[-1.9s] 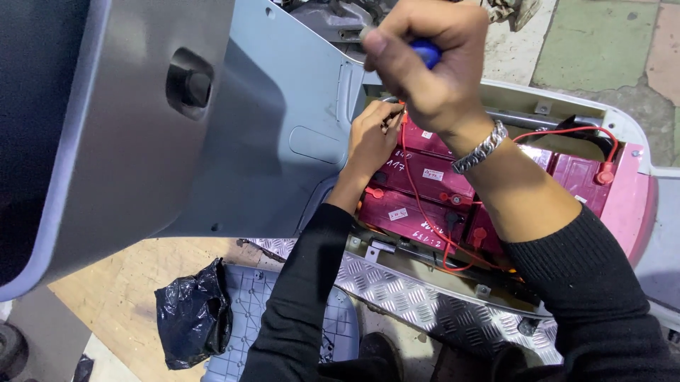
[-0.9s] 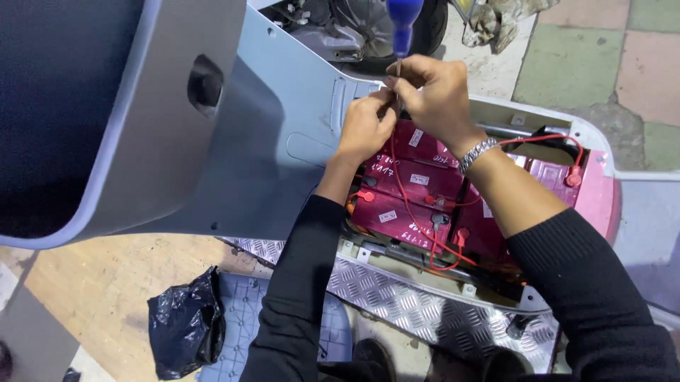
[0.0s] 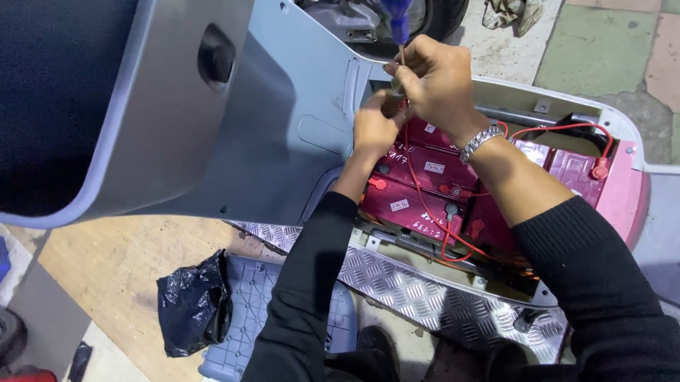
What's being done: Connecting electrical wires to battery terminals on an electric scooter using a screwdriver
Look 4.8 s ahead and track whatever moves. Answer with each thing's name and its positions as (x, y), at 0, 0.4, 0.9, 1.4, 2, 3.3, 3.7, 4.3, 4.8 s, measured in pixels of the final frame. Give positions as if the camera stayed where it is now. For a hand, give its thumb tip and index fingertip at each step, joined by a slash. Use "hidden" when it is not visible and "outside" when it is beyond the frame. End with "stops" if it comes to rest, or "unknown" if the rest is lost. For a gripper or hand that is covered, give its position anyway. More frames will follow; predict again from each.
blue-handled screwdriver: (401, 42) (402, 45) (408, 46) (409, 44) (403, 46) (399, 26) (399, 23) (385, 12) (389, 20)
left hand: (413, 110)/(402, 105) (412, 92)/(408, 91) (415, 92)/(411, 87) (411, 91)/(411, 79) (393, 58)/(386, 3) outside/(402, 2) outside/(406, 10) outside outside
right hand: (389, 65)/(405, 75) (397, 65)/(389, 48) (384, 60)/(422, 67) (401, 56)/(418, 61) (397, 60)/(413, 65) (405, 120)/(412, 100) (406, 119)/(413, 103) stops

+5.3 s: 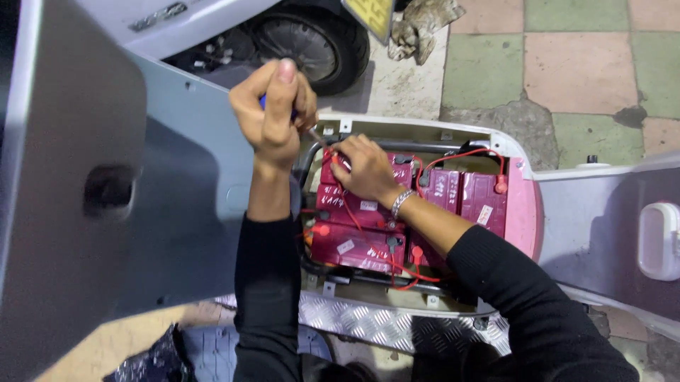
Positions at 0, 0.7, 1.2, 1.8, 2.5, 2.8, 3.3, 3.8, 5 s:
blue-handled screwdriver: (295, 122) (251, 172) (291, 179) (443, 199) (454, 216) (454, 218) (454, 217) (455, 217) (271, 374)
long red wire with terminal cap: (353, 218) (358, 224) (361, 216) (366, 245) stops
red terminal cap: (380, 224) (380, 224) (380, 224) (380, 224) (395, 223) (395, 223) (395, 224) (396, 226) hidden
left hand: (290, 62)/(299, 109) (192, 94)/(224, 136) (261, 91)/(274, 115) (375, 180)/(371, 165) (392, 223)/(397, 216) (391, 224)/(391, 215) (389, 222)/(392, 216) (387, 224)/(391, 219) outside
right hand: (334, 160)/(334, 149) (332, 173)/(332, 151) (327, 169)/(331, 142) (416, 205)/(422, 209) (434, 219)/(438, 227) (433, 220)/(437, 228) (431, 222)/(439, 230) (431, 221)/(440, 230) outside/(309, 380)

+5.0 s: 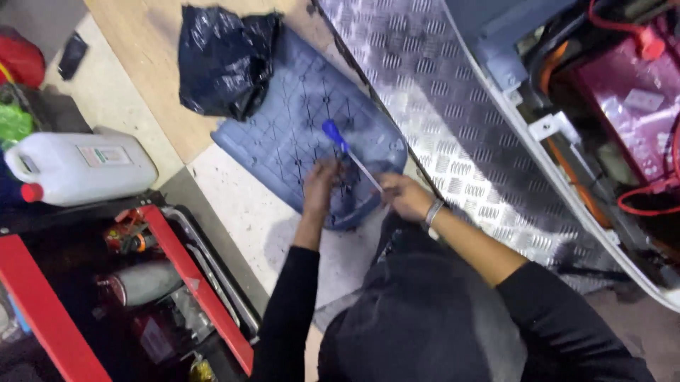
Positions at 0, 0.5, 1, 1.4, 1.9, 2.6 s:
blue-handled screwdriver: (348, 152) (370, 140) (359, 142) (395, 121) (497, 84) hidden
left hand: (339, 164)/(340, 165) (341, 203)/(336, 196) (349, 184)/(344, 183) (529, 72)/(534, 66) unknown
right hand: (383, 198)/(375, 186) (399, 200)/(401, 188) (376, 212)/(376, 205) (500, 133)/(508, 139) outside unknown

